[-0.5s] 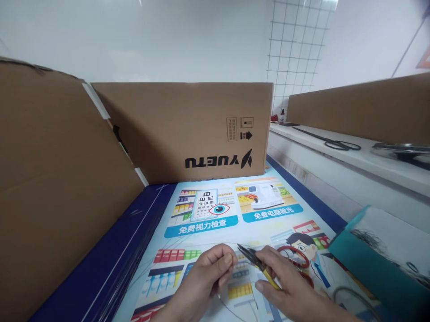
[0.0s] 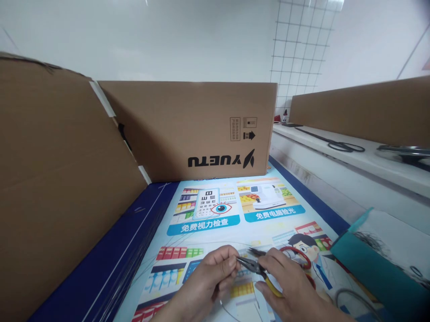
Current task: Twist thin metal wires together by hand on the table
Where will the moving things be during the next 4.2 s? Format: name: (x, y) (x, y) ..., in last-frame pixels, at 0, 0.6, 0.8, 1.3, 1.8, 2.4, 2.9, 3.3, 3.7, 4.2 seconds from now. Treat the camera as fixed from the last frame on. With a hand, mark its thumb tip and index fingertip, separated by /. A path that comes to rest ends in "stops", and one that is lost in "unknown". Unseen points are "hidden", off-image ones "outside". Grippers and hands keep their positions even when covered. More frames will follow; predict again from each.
yellow-handled needle-nose pliers: (259, 269) (260, 265) (260, 265) (258, 262) (259, 262) (268, 248) (264, 256) (265, 256) (264, 258) (275, 249)
thin metal wire piece: (236, 260) (239, 259) (239, 258) (238, 259) (238, 260) (242, 251) (247, 251) (242, 246) (240, 244) (258, 271)
left hand: (238, 257)/(238, 269) (240, 253)/(239, 269) (240, 254)/(240, 269) (241, 255)/(244, 266) (240, 256)/(243, 266) (235, 248)/(237, 257) (238, 248)/(242, 256) (234, 247)/(235, 256) (228, 242)/(231, 244) (255, 268)/(254, 271)
right hand: (264, 281)/(257, 263) (265, 271)/(260, 260) (266, 270)/(260, 259) (272, 266)/(258, 250) (271, 264)/(258, 252) (265, 265)/(261, 259) (259, 278)/(258, 272) (257, 271)/(257, 269) (255, 275)/(255, 275) (263, 261)/(265, 258)

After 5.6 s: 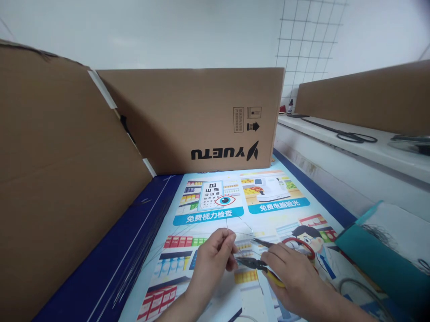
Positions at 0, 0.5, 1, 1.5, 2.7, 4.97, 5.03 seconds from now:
yellow-handled needle-nose pliers: (259, 266) (256, 272) (254, 276) (255, 275) (259, 302) (258, 264) (258, 264)
thin metal wire piece: (232, 236) (236, 232) (234, 233) (235, 233) (247, 249) (263, 244) (263, 243)
left hand: (236, 234)/(236, 242) (234, 235)/(238, 245) (229, 235)/(237, 248) (230, 237)/(236, 250) (241, 250)/(245, 266) (249, 250)/(250, 264) (249, 250)/(249, 265)
right hand: (274, 272)/(262, 265) (271, 279)/(259, 272) (268, 282)/(257, 276) (268, 281)/(257, 275) outside (278, 267)/(270, 264) (280, 253)/(270, 255)

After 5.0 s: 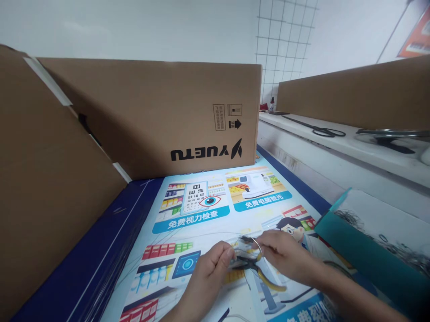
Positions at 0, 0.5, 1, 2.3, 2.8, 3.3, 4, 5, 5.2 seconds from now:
thin metal wire piece: (247, 240) (239, 247) (233, 260) (239, 254) (240, 263) (240, 267) stops
left hand: (233, 249)/(234, 263) (227, 243)/(231, 254) (226, 245)/(233, 249) (240, 249)/(238, 249) (241, 268)/(235, 264) (243, 259)/(234, 261) stops
right hand: (264, 246)/(254, 250) (260, 259)/(248, 260) (245, 279)/(236, 287) (253, 268)/(244, 278) (257, 268)/(245, 274) (253, 268)/(246, 280) (252, 267)/(245, 276) (253, 259)/(253, 266) (250, 263)/(246, 268)

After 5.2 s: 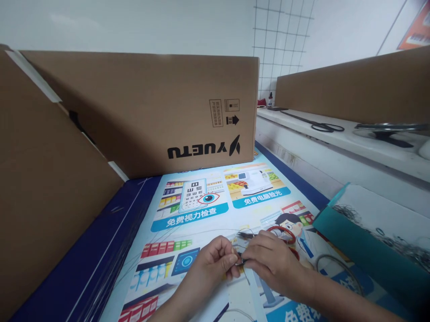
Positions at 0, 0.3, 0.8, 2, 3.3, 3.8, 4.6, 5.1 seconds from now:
yellow-handled needle-nose pliers: (241, 258) (241, 258) (241, 258) (252, 260) stops
thin metal wire piece: (241, 263) (242, 263) (234, 240) (233, 244) stops
left hand: (240, 253)/(234, 259) (242, 257)/(234, 261) (232, 246)/(222, 252) (234, 249)/(223, 253) stops
right hand: (248, 259)/(244, 264) (249, 259)/(244, 264) (256, 258)/(251, 247) (262, 272)/(259, 261) (265, 258)/(257, 252) (263, 257)/(260, 254) stops

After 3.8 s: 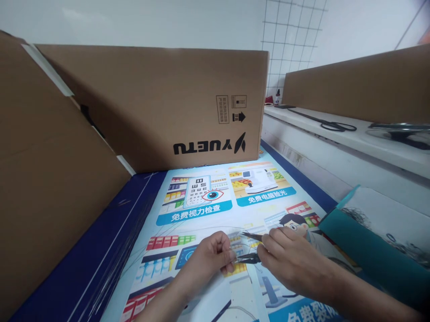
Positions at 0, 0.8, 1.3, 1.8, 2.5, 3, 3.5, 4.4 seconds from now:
yellow-handled needle-nose pliers: (255, 259) (257, 255) (257, 256) (259, 254) (265, 251) (255, 257) stops
thin metal wire piece: (236, 246) (236, 243) (236, 244) (238, 243) (229, 229) (229, 232) (228, 234) (229, 236)
left hand: (238, 251)/(229, 253) (238, 247)/(228, 250) (239, 248)/(228, 251) (240, 248)/(228, 251) (229, 234)/(221, 241) (230, 239)/(224, 244) (232, 245)/(230, 251) (232, 247)/(233, 254)
right hand: (267, 257)/(264, 254) (267, 256)/(266, 253) (268, 256)/(264, 255) (268, 252)/(266, 252) (268, 258)/(265, 249) (252, 263)/(255, 269) (250, 261)/(258, 271) (252, 261)/(259, 272)

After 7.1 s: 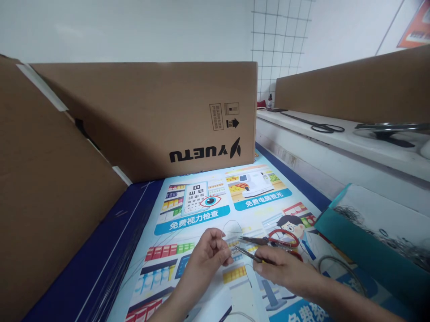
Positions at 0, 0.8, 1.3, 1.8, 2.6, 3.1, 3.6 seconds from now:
yellow-handled needle-nose pliers: (257, 259) (255, 259) (255, 262) (255, 258) (254, 250) (264, 240) (255, 258)
thin metal wire piece: (232, 237) (233, 238) (233, 238) (231, 241) (248, 264) (245, 256) (233, 240)
left hand: (231, 246)/(225, 237) (229, 250)/(236, 253) (231, 251)/(235, 255) (227, 241)/(229, 252) (245, 263)/(248, 272) (241, 260)/(240, 269) (230, 246)/(232, 248)
right hand: (255, 265)/(261, 272) (254, 266)/(264, 275) (256, 273)/(251, 272) (255, 268)/(253, 268) (246, 269)/(250, 252) (262, 250)/(260, 242) (255, 273)/(254, 265)

